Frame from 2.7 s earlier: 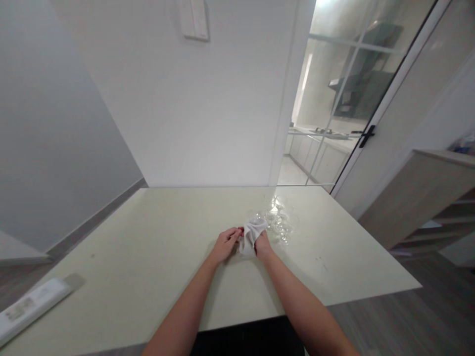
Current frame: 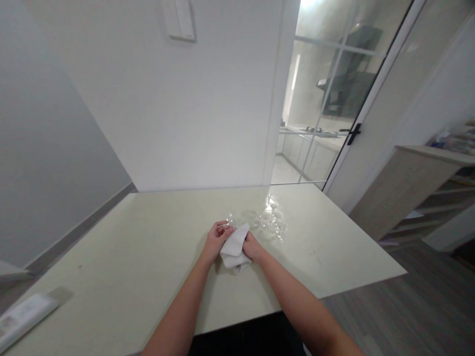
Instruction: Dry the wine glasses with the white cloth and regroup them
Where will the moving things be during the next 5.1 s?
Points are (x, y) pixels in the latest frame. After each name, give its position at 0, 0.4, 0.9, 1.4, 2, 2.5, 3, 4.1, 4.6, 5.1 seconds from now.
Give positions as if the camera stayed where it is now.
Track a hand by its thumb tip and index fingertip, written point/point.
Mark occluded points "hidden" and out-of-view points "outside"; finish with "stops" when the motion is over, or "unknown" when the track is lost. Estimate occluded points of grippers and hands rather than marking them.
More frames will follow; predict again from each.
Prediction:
white cloth: (235, 247) (238, 249) (236, 247) (235, 242) (233, 250) (233, 252) (234, 251) hidden hidden (235, 266)
clear wine glass: (230, 224) (229, 226) (225, 227) (213, 225) (224, 226) (220, 227) (227, 226) (267, 229) stops
left hand: (232, 229)/(227, 223) (232, 229)/(230, 223) (227, 226)/(226, 222) (211, 222)/(211, 216) (223, 225)/(221, 216) (223, 225)/(221, 219) (233, 233)/(224, 216) (274, 236)/(262, 220) (270, 234)/(262, 221) (255, 225)/(249, 213)
right hand: (233, 240)/(229, 235) (233, 239)/(231, 235) (234, 238)/(231, 234) (239, 228)/(232, 231) (233, 240)/(231, 234) (237, 234)/(234, 231) (237, 234)/(233, 232) unknown

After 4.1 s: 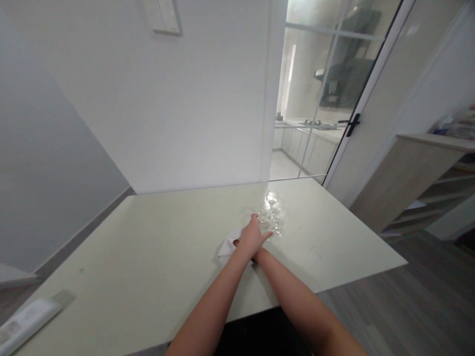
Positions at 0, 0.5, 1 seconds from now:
left hand: (273, 232)/(261, 217) (269, 231)/(261, 219) (252, 223)/(246, 211)

